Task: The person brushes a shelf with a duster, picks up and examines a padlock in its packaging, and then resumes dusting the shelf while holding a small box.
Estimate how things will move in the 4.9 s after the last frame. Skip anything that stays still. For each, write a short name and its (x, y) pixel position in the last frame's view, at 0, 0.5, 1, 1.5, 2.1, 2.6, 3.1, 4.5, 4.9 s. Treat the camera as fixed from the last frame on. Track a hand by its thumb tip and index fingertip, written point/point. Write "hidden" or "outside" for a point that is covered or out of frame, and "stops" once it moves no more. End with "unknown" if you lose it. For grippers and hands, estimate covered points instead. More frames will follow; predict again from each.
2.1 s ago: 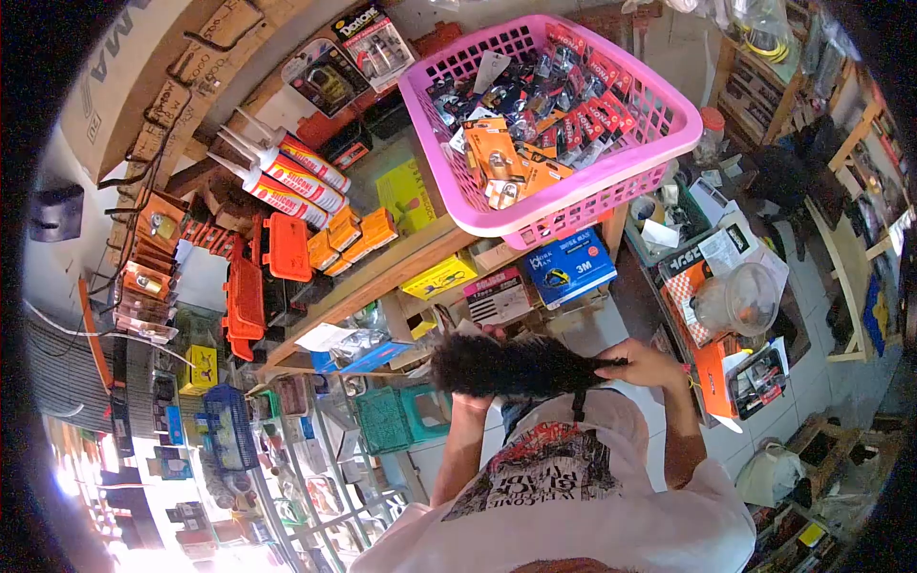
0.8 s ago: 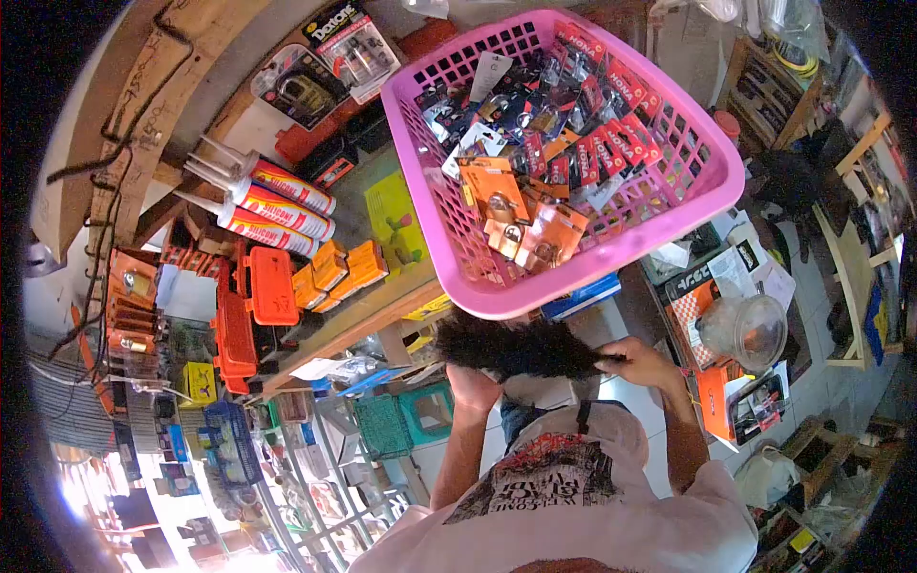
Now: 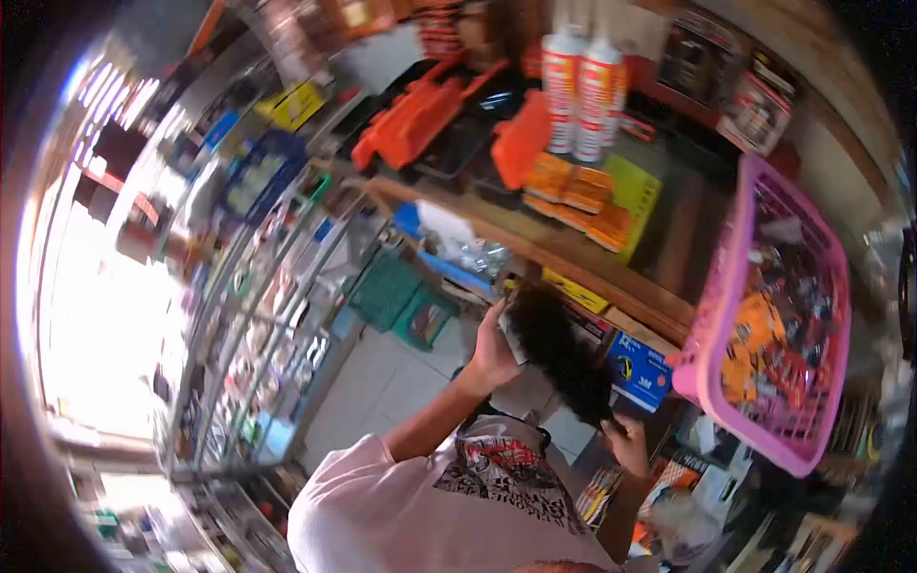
black feather duster with pink handle: (566, 365) (500, 311) (341, 314) (313, 296) (352, 290) (386, 316) (407, 334) (578, 309) (677, 213)
orange carded padlock pack: (509, 332) (375, 270) (221, 269) (181, 288) (230, 227) (326, 223) (387, 243) (438, 251) (418, 246)
left hand: (502, 302)/(536, 298) (374, 248)/(407, 243) (224, 273)/(238, 252) (195, 297)/(203, 270) (237, 233)/(254, 217) (325, 201)/(351, 204) (389, 210)/(413, 224) (445, 231)/(459, 240) (424, 227)/(437, 234)
right hand: (600, 431)/(596, 421) (508, 373)/(512, 380) (354, 309)/(347, 300) (315, 298)/(315, 298) (354, 316)/(362, 318) (382, 364)/(385, 360) (416, 390)/(420, 379) (549, 403)/(548, 403) (650, 310)/(660, 262)

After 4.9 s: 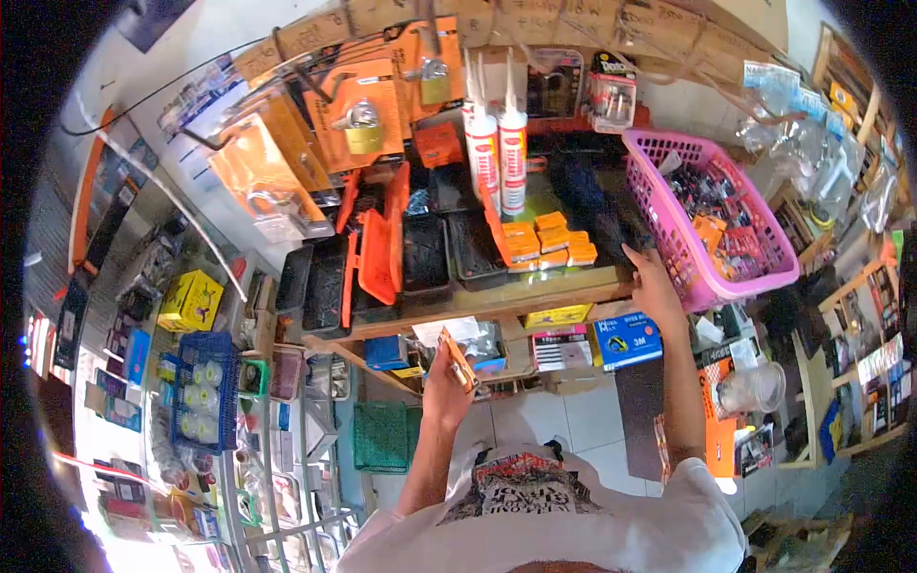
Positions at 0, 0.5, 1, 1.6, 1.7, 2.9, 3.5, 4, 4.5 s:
black feather duster with pink handle: (599, 208) (594, 213) (608, 224) stops
orange carded padlock pack: (457, 360) (424, 363) (478, 254) (447, 77) (449, 98) (454, 72) stops
orange carded padlock pack: hidden hidden hidden hidden hidden (747, 234) (763, 239) (662, 392) (581, 406)
left hand: (440, 344)/(454, 342) (401, 351)/(412, 341) (452, 274)/(449, 242) (424, 153)/(420, 111) (434, 166)/(428, 126) (466, 459)/(462, 457) (553, 403)/(555, 396) (613, 380)/(655, 384) (541, 398)/(580, 383)
right hand: (641, 280)/(627, 246) (624, 266)/(628, 237) (467, 315)/(453, 268) (445, 122)/(421, 123) (447, 139)/(423, 144) (745, 272)/(736, 256) (787, 232)/(780, 231) (678, 369)/(674, 349) (647, 302)/(660, 263)

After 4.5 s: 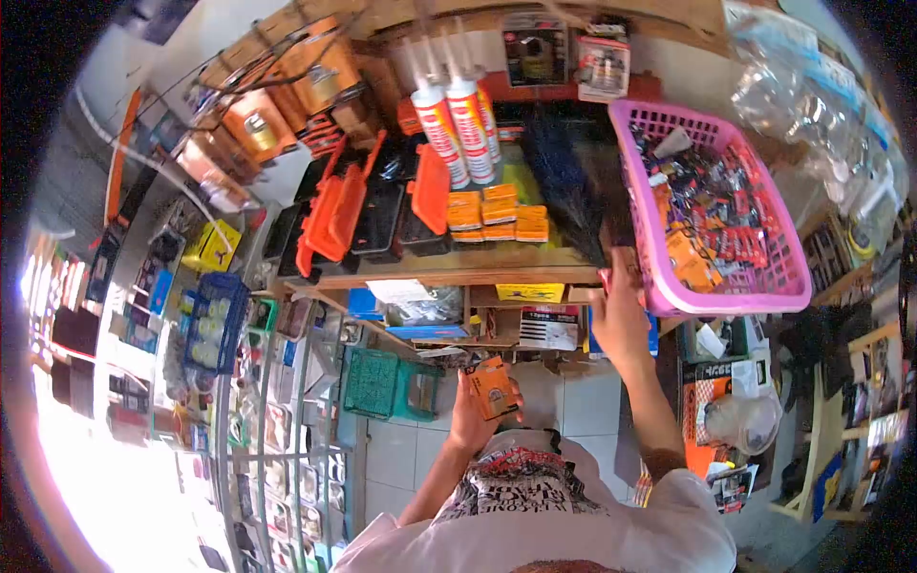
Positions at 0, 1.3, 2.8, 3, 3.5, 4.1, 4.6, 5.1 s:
black feather duster with pink handle: (573, 201) (410, 381) (403, 375) (399, 372) (392, 407) (387, 385) (391, 401) (406, 376)
orange carded padlock pack: (493, 390) (288, 360) (293, 385) (294, 385) (294, 373) (290, 371) stops
left hand: (456, 370)/(505, 366) (286, 371)/(298, 345) (282, 378)/(292, 355) (283, 378)/(290, 356) (285, 381)/(295, 356) (294, 375)/(307, 355) (279, 381)/(287, 355) (278, 378)/(291, 354)
right hand: (595, 294)/(617, 251) (456, 420)/(457, 408) (445, 422)/(438, 410) (442, 420)/(434, 408) (438, 421)/(425, 405) (429, 421)/(422, 406) (433, 422)/(436, 426) (447, 418)/(448, 410)

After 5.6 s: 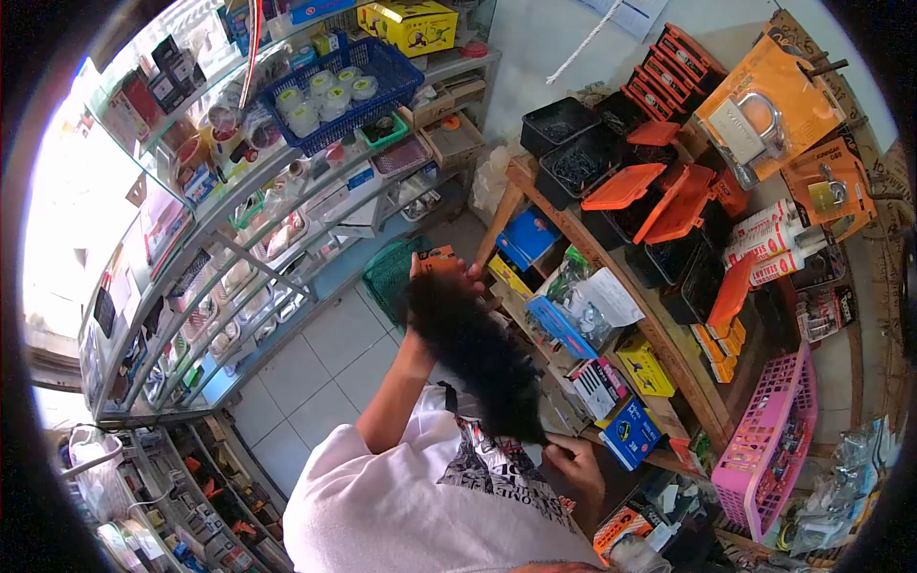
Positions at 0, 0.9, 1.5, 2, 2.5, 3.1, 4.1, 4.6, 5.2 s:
black feather duster with pink handle: (487, 367) (514, 336) (481, 358) (485, 348) (494, 351) (749, 384) (745, 375) stops
orange carded padlock pack: (441, 266) (435, 274) (433, 272) hidden hidden (460, 285) (523, 318) (714, 382) (897, 310)
left hand: (414, 256)/(456, 263) (401, 260)/(462, 248) (399, 270)/(470, 258) (397, 275)/(462, 259) (424, 275)/(475, 261) (429, 262)/(482, 269) (519, 306)/(537, 317) (708, 383)/(706, 375) (896, 334)/(891, 321)
right hand: (550, 447)/(545, 433) (548, 436)/(544, 418) (546, 433)/(537, 421) (540, 430)/(535, 416) (539, 436)/(534, 422) (687, 459)/(683, 447) (627, 424)/(609, 416) (677, 403)/(675, 385) (888, 378)/(877, 345)

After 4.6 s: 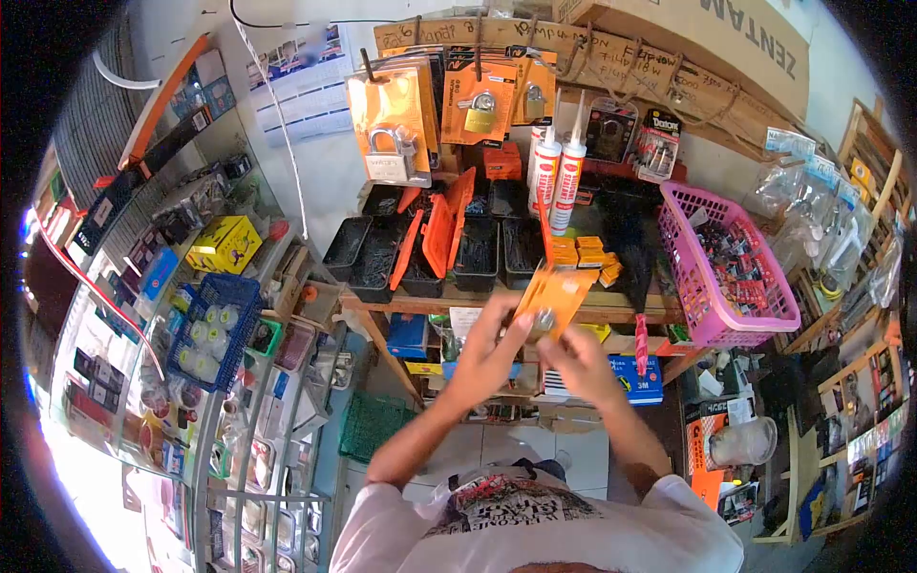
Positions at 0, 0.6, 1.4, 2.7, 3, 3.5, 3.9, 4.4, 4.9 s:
black feather duster with pink handle: (635, 258) (635, 258) (635, 258) (635, 258) (635, 258) (635, 258) (635, 258) (637, 264) (644, 321)
orange carded padlock pack: (550, 305) (576, 95) (549, 111) (535, 95) stops
orange carded padlock pack: hidden hidden hidden (742, 292) (736, 297) (764, 364) (665, 417) (589, 421) (540, 413)
left hand: (527, 314)/(528, 310) (555, 117)/(560, 113) (557, 242)/(537, 197) (485, 446)/(480, 450) (525, 435)/(523, 432) (668, 400)/(662, 404) (659, 416)/(651, 418) (571, 398)/(597, 404) (516, 384)/(549, 394)
right hand: (539, 345)/(532, 335) (599, 140)/(568, 143) (565, 136)/(552, 159) (752, 290)/(752, 292) (736, 313)/(742, 310) (774, 356)/(772, 357) (679, 407)/(670, 398) (663, 309)/(647, 314) (631, 399)/(621, 398)

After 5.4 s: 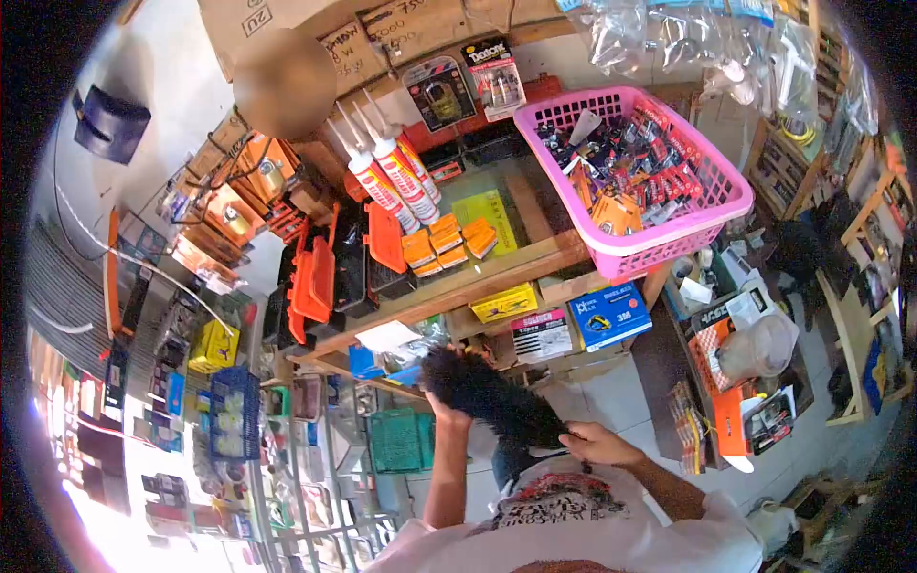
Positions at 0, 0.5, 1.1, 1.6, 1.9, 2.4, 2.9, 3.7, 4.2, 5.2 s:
black feather duster with pink handle: (504, 405) (537, 413) (579, 372) (568, 369) (548, 390) (560, 376) (557, 376) (551, 404) (553, 393) (509, 409)
orange carded padlock pack: (480, 369) (491, 332) (506, 335) (525, 327) (538, 321) hidden hidden (519, 335) hidden hidden
left hand: (427, 361)/(456, 346) (456, 330)/(496, 318) (484, 318)/(520, 303) (504, 312)/(541, 295) (515, 320)/(546, 304) (507, 322)/(542, 306) (518, 346)/(557, 330) (500, 342)/(521, 326) (473, 344)/(510, 318) (441, 383)/(464, 362)
right hand: (563, 438)/(557, 442) (601, 443)/(592, 427) (630, 430)/(621, 421) (620, 427)/(609, 425) (613, 430)/(601, 420) (615, 426)/(607, 423) (610, 429)/(607, 437) (612, 439)/(624, 452) (616, 435)/(626, 449) (581, 443)/(582, 450)

